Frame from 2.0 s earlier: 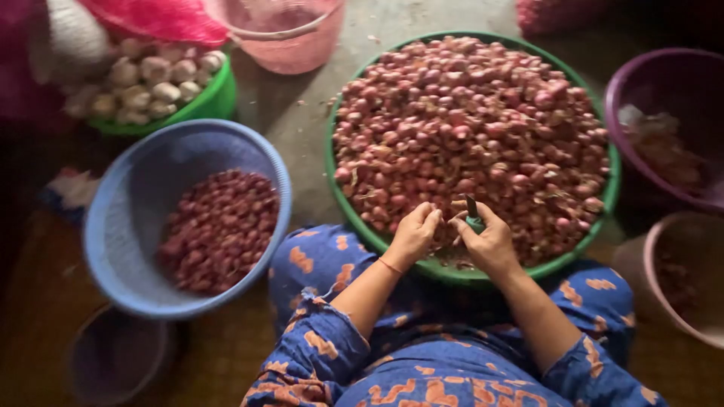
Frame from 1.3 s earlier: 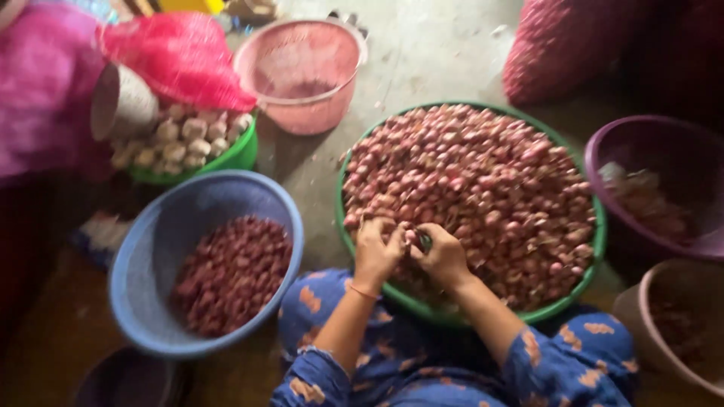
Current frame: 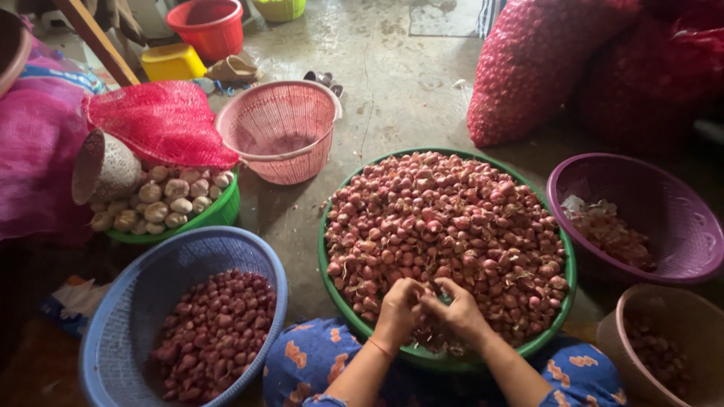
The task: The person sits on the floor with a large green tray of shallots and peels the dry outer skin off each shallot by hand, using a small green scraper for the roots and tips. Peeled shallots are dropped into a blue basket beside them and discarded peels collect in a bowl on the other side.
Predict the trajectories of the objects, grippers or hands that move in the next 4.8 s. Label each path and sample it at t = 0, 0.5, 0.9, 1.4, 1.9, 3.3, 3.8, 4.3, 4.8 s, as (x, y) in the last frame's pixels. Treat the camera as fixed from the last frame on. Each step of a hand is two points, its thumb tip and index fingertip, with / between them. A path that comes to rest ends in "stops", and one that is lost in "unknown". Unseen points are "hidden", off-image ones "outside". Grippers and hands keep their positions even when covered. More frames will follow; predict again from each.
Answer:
left hand: (426, 302)/(423, 290) (428, 298)/(424, 282) (424, 299)/(417, 282) (422, 291)/(418, 272) stops
right hand: (425, 299)/(426, 289) (434, 290)/(427, 282) (447, 297)/(438, 274) (443, 305)/(435, 281) (441, 301)/(429, 284) (445, 295)/(436, 285) (441, 295)/(437, 289) (442, 305)/(429, 290) (449, 295)/(437, 280)

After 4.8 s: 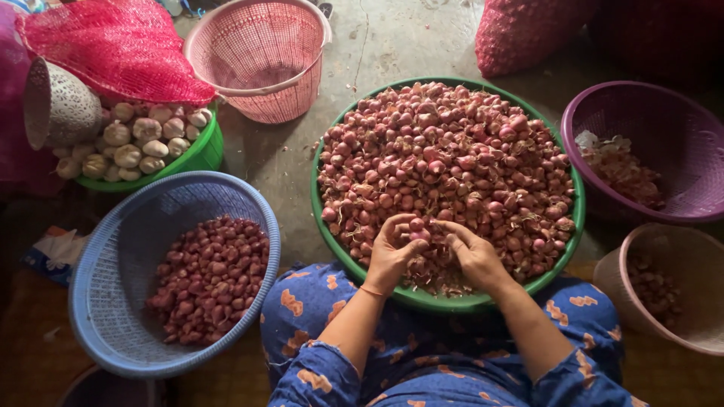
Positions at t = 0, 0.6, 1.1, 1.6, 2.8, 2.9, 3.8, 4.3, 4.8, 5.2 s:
small pink shallot: (422, 235) (416, 232) (426, 237) (429, 242) (436, 245) (438, 245) (430, 242) (431, 243) (431, 242) (422, 235)
left hand: (425, 241)/(416, 216) (417, 233)/(411, 218) (419, 236)/(418, 214) (431, 247)/(418, 227) (440, 258)/(434, 237) (441, 257)/(436, 237) (427, 242)/(429, 240) (431, 244)/(433, 244) (429, 243)/(431, 241) (423, 237)/(419, 232)
right hand: (449, 237)/(436, 222) (438, 240)/(428, 227) (447, 242)/(434, 231) (443, 253)/(437, 224) (442, 240)/(441, 240) (446, 239)/(444, 239) (440, 252)/(439, 238) (440, 244)/(440, 244) (442, 237)/(441, 239) (441, 244)/(432, 227)

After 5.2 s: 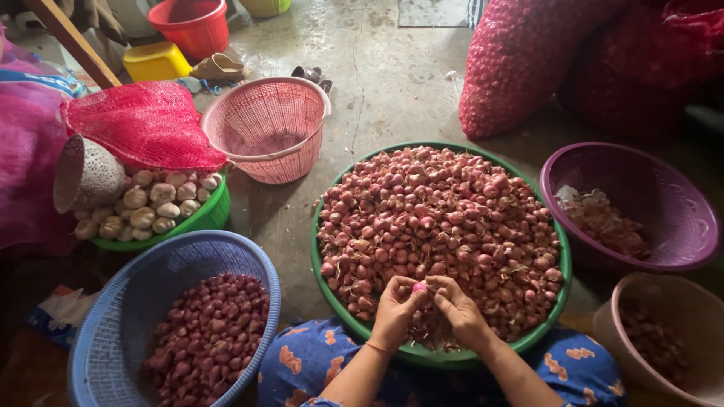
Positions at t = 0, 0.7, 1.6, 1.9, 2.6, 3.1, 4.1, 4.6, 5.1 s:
small green-handled scraper knife: (441, 295) (443, 302) (453, 306) (457, 305) (450, 289) (461, 286) (443, 305) stops
left hand: (421, 290)/(417, 285) (428, 299)/(423, 298) (432, 304)/(427, 290) (433, 306)/(426, 288) (433, 294)/(424, 288) (402, 297)/(400, 298) (420, 299)/(419, 287) (421, 303)/(424, 298) (429, 308)/(421, 294)
right hand: (439, 297)/(429, 280) (435, 301)/(431, 294) (447, 308)/(438, 290) (457, 298)/(446, 284) (437, 291)/(432, 265) (447, 290)/(445, 269) (443, 308)/(430, 288) (439, 313)/(429, 300) (441, 308)/(430, 294)

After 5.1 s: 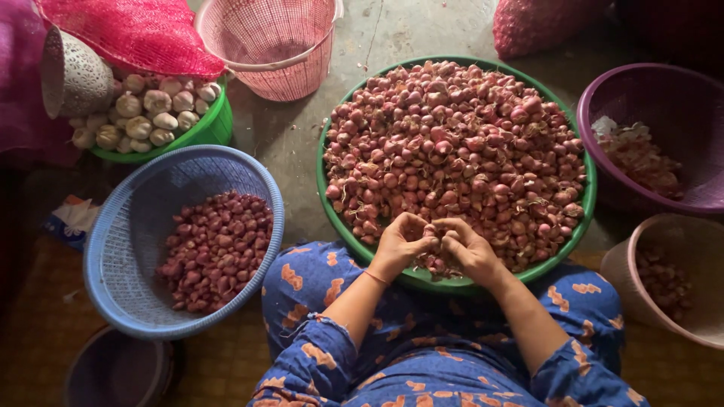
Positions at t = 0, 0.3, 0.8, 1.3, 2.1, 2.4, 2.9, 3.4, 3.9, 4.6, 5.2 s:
small green-handled scraper knife: (448, 239) (449, 237) (446, 238) (447, 242) (461, 231) (450, 235) (457, 241) (454, 240) (451, 239) (457, 246) (450, 239)
left hand: (435, 238)/(428, 224) (431, 237)/(426, 223) (426, 231)/(421, 218) (427, 229)/(425, 221) (439, 241)/(440, 235) (430, 226)/(434, 220) (426, 223)/(433, 224) (425, 224)/(427, 223) (437, 232)/(431, 224) stops

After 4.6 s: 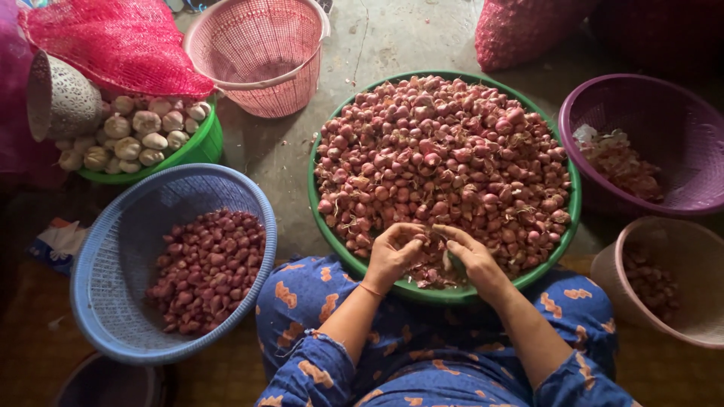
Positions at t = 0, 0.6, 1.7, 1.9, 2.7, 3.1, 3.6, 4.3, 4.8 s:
small green-handled scraper knife: (450, 256) (442, 249) (458, 232) (467, 232) (441, 247) (447, 250) (445, 247) (449, 244) (450, 244)
left hand: (421, 241)/(421, 231) (424, 243)/(423, 232) (431, 251)/(430, 237) (432, 254)/(430, 236) (419, 235)/(428, 228) (416, 235)/(426, 230) (421, 237)/(429, 239) (425, 240)/(433, 233) (422, 248)/(425, 238)

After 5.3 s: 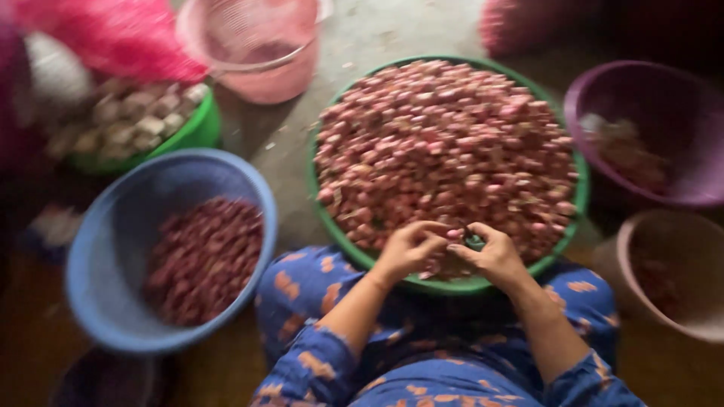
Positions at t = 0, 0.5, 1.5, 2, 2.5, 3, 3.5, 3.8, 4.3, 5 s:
small green-handled scraper knife: (472, 240) (442, 211) (445, 232) (431, 238) (431, 239) (443, 237) (439, 243) (447, 236) (444, 239) (435, 240)
small reddish-purple shallot: (452, 234) (273, 215) hidden hidden hidden hidden hidden hidden hidden hidden
left hand: (441, 240)/(445, 228) (284, 221)/(276, 206) (423, 243)/(425, 237) (416, 232)/(412, 227) (422, 236)/(417, 231) (421, 236)/(420, 228) (420, 237)/(424, 240) (417, 233)/(422, 237) (418, 232)/(420, 224) (413, 231)/(411, 222)
right hand: (451, 246)/(455, 235) (429, 218)/(423, 206) (432, 238)/(428, 235) (429, 244)/(421, 229) (429, 240)/(422, 231) (433, 237)/(430, 224) (423, 248)/(426, 237) (428, 239)/(425, 230) (425, 242)/(423, 223) (433, 244)/(424, 226)

